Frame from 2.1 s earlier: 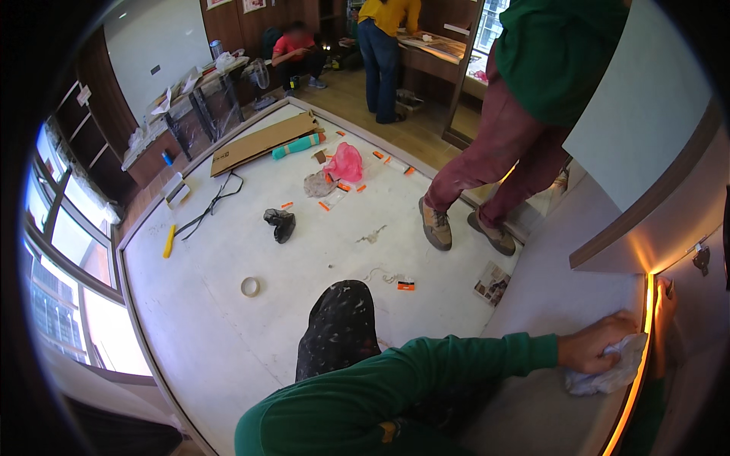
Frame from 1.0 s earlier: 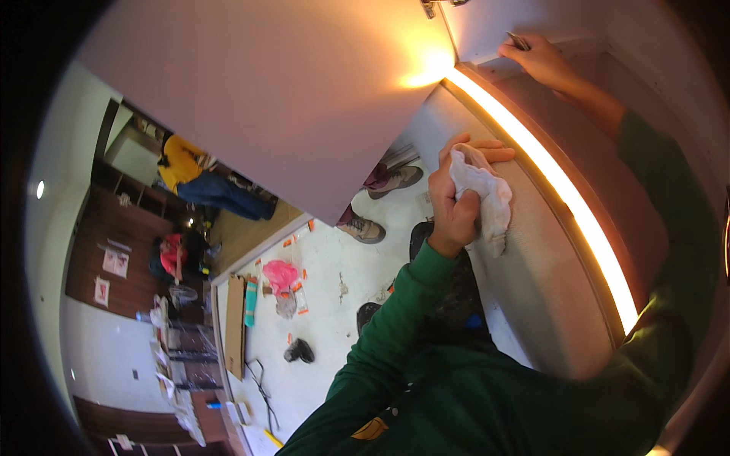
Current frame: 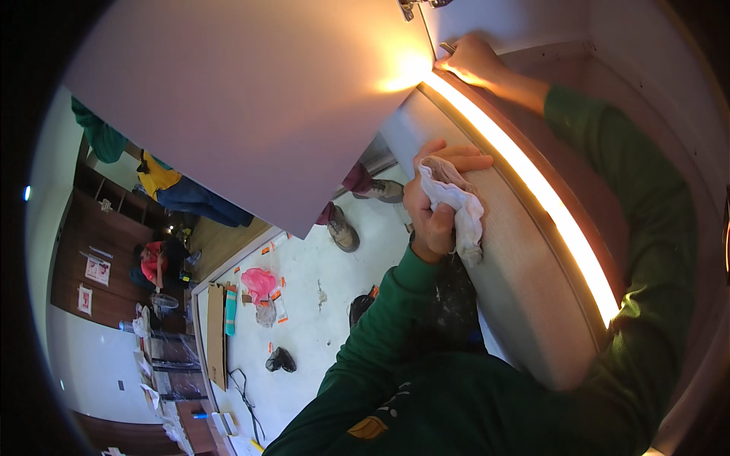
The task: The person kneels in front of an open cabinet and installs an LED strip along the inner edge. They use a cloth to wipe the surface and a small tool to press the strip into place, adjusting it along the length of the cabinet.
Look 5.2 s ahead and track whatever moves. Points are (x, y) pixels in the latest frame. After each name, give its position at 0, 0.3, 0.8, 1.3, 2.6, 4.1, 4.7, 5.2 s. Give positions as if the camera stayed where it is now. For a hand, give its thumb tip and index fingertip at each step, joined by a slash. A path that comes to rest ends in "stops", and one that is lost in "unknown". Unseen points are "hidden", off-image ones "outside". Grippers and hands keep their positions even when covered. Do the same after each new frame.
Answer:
crumpled white cloth: (456, 205) (460, 204) (469, 201) (475, 198) (490, 185) (490, 185) (490, 183) (472, 201)
small flat metal tool: (447, 48) (453, 46) (477, 45) (466, 43) (483, 40) (492, 37) (496, 34) (475, 45)
left hand: (450, 194)/(467, 191) (455, 198)/(472, 187) (460, 202)/(475, 178) (463, 199)/(479, 171) (481, 186)/(472, 138) (479, 187)/(471, 144) (479, 189)/(475, 149) (457, 200)/(474, 171)
right hand: (435, 68)/(448, 67) (437, 64)/(448, 68) (460, 55)/(470, 62) (449, 59)/(462, 63) (471, 49)/(469, 55) (489, 51)/(481, 57) (492, 42)/(486, 44) (472, 50)/(470, 49)

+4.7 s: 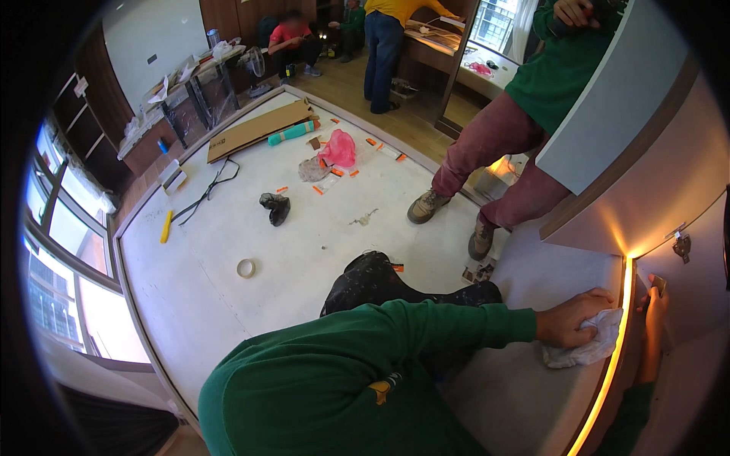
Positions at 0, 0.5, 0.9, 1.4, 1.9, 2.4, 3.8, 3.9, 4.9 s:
small flat metal tool: (658, 284) (651, 276) (636, 270) (638, 276) hidden hidden (635, 283) (633, 290) (625, 263)
left hand: (585, 336)/(606, 320) (593, 334)/(598, 329) (592, 334)/(600, 330) (592, 335)/(602, 334) (595, 334)/(607, 329) (588, 338)/(604, 319) (590, 335)/(587, 331) stops
right hand: (653, 283)/(649, 278) (648, 277)/(646, 272) (632, 273)/(633, 264) (635, 274)/(635, 259) (635, 284)/(635, 272) (639, 294)/(639, 284) (635, 294)/(633, 285) (637, 300)/(636, 293) (625, 253)/(625, 259)

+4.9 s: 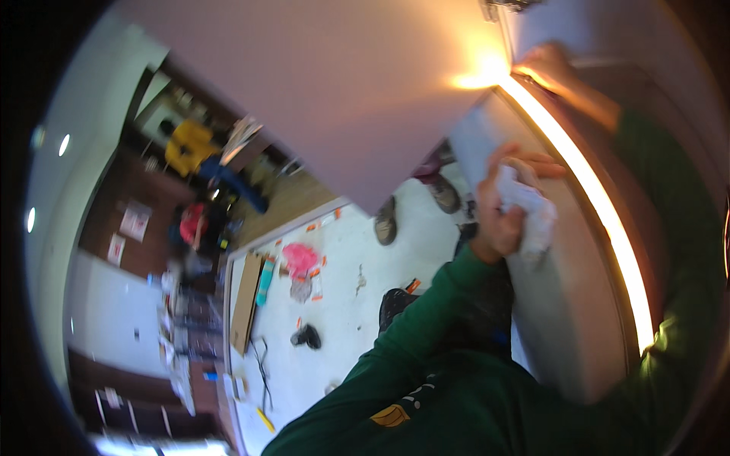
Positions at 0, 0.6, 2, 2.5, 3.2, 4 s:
crumpled white cloth: (528, 213) (541, 209) (539, 203) (538, 201) (548, 201) (542, 206)
left hand: (523, 206)/(538, 193) (531, 203)/(548, 177) (532, 204)/(543, 185) (532, 202)/(547, 180) (536, 196)/(543, 168) (535, 196)/(545, 171)
right hand: (512, 70)/(520, 73) (536, 61)/(545, 68) (516, 63)/(521, 68) (523, 60)/(528, 68) (537, 55)/(539, 60) (538, 60)/(537, 64)

